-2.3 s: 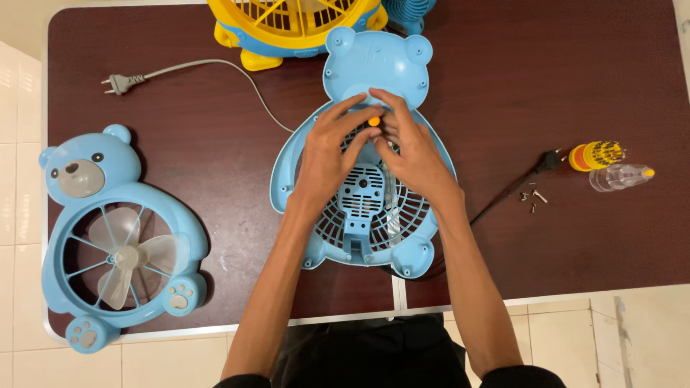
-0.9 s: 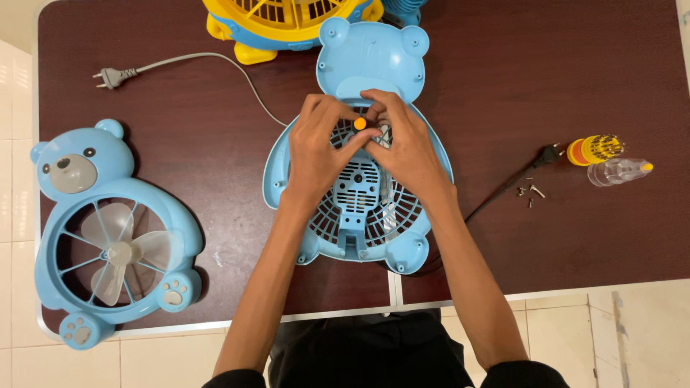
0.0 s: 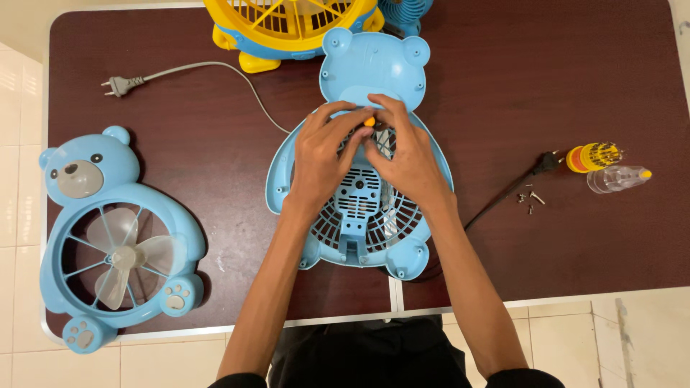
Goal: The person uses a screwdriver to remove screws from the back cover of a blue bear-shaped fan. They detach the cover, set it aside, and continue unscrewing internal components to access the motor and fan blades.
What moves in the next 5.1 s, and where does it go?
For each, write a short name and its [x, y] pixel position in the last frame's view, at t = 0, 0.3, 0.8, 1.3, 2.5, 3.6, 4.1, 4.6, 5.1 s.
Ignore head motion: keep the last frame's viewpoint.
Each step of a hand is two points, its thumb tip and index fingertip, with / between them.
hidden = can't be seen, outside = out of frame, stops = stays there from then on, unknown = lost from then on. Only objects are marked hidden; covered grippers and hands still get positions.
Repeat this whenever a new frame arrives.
black and orange screwdriver: [369, 123] [368, 120] [367, 118] [366, 120] [364, 127] [345, 116] [341, 117] [337, 114] [334, 112]
left hand: [367, 132]/[367, 109] [369, 131]/[365, 102] [367, 129]/[365, 101] [365, 131]/[361, 104] [377, 137]/[367, 114] [363, 122]/[342, 107] [359, 123]/[337, 108] [355, 117]/[334, 104] [353, 115]/[332, 101]
right hand: [363, 141]/[371, 96] [366, 140]/[377, 90] [365, 137]/[373, 91] [364, 139]/[372, 90] [365, 141]/[372, 90] [373, 141]/[362, 127] [368, 139]/[370, 135] [363, 138]/[366, 134] [360, 144]/[364, 126]

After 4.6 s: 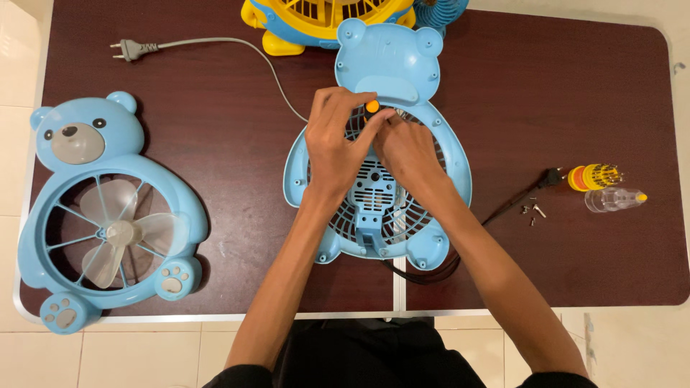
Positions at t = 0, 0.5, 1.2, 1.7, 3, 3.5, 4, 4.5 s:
black and orange screwdriver: [372, 108] [369, 106] [374, 108] [444, 125] [551, 159] [429, 139] [388, 149] [389, 154]
small metal screw: hidden hidden hidden [452, 138] [514, 159] [511, 198] stops
left hand: [389, 113]/[371, 97] [387, 110]/[369, 94] [391, 115]/[375, 96] [460, 136]/[451, 111] [562, 171]/[563, 146] [436, 143]/[433, 124] [387, 161]/[388, 137] [364, 162]/[376, 141]
right hand: [381, 136]/[385, 132] [379, 142]/[385, 124] [385, 133]/[387, 122] [470, 136]/[471, 127] [544, 174]/[545, 164] [410, 161]/[421, 137] [377, 169]/[388, 140] [376, 170]/[390, 142]

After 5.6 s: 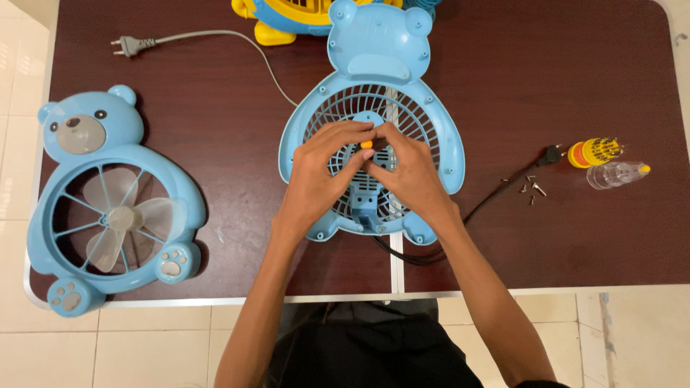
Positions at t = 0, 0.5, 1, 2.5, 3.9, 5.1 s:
left hand: [371, 153]/[373, 132] [368, 155]/[378, 129] [372, 160]/[367, 138] [385, 150]/[363, 134] [360, 160]/[374, 129] [371, 151]/[358, 135]

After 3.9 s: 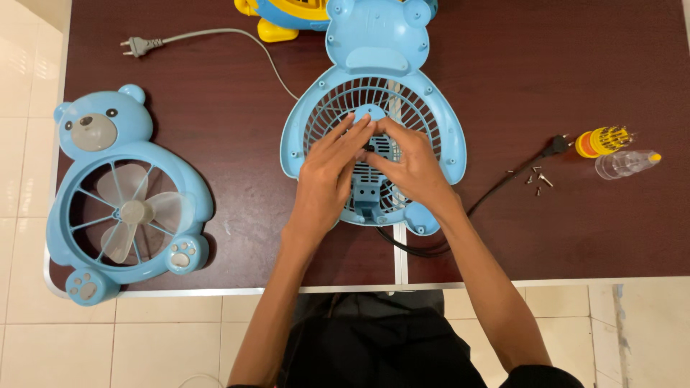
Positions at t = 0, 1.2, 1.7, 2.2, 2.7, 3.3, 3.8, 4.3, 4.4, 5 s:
left hand: [359, 155]/[372, 124] [370, 146]/[357, 130] [362, 150]/[367, 113] [371, 149]/[346, 135] [376, 154]/[362, 131] [369, 149]/[362, 131] [365, 153]/[365, 132] [362, 153]/[373, 130] [370, 155]/[370, 135] [368, 152]/[362, 132]
right hand: [359, 156]/[363, 133] [359, 165]/[360, 129] [364, 155]/[371, 98] [355, 159]/[358, 108] [356, 165]/[359, 107] [355, 164]/[360, 108] [360, 162]/[364, 105] [363, 160]/[366, 105] [363, 164]/[367, 111] [361, 161]/[360, 109]

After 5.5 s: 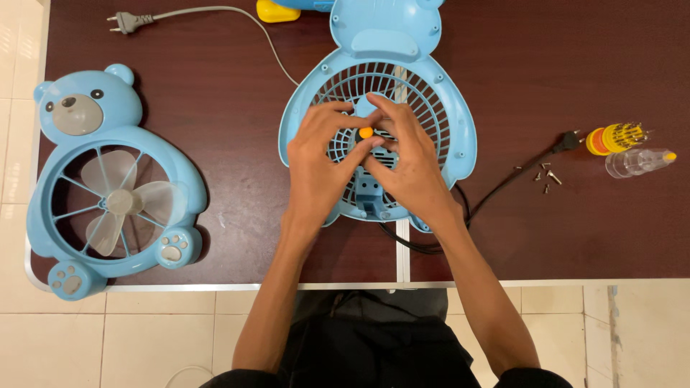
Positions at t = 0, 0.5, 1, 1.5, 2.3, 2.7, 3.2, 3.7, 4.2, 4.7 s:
black and orange screwdriver: [365, 134] [364, 133] [366, 138] [385, 119] [404, 131] stops
left hand: [376, 140]/[366, 121] [377, 141]/[370, 121] [381, 143]/[369, 124] [375, 128]/[374, 105] [394, 136]/[400, 113] [404, 145]/[410, 120] stops
right hand: [364, 154]/[370, 97] [359, 156]/[366, 103] [362, 153]/[364, 101] [373, 140]/[380, 92] [391, 145]/[400, 122] [391, 147]/[405, 131] [391, 145]/[407, 131] [392, 143]/[411, 132] stops

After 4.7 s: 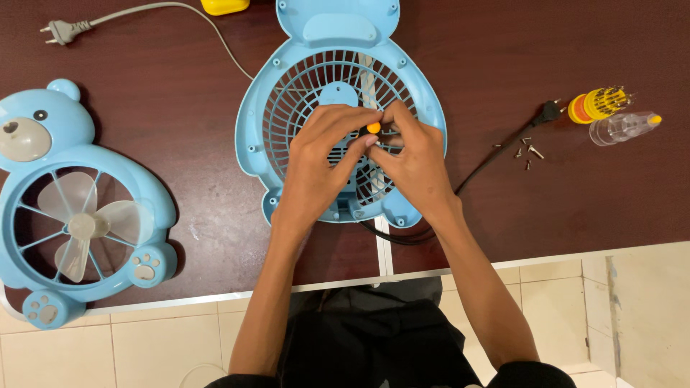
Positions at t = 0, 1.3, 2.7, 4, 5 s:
left hand: [373, 141]/[377, 114] [383, 145]/[365, 127] [368, 144]/[379, 119] [380, 139]/[385, 111] [377, 143]/[376, 130]
right hand: [365, 139]/[381, 128] [369, 154]/[368, 126] [362, 145]/[381, 80] [364, 145]/[382, 75] [359, 159]/[366, 92]

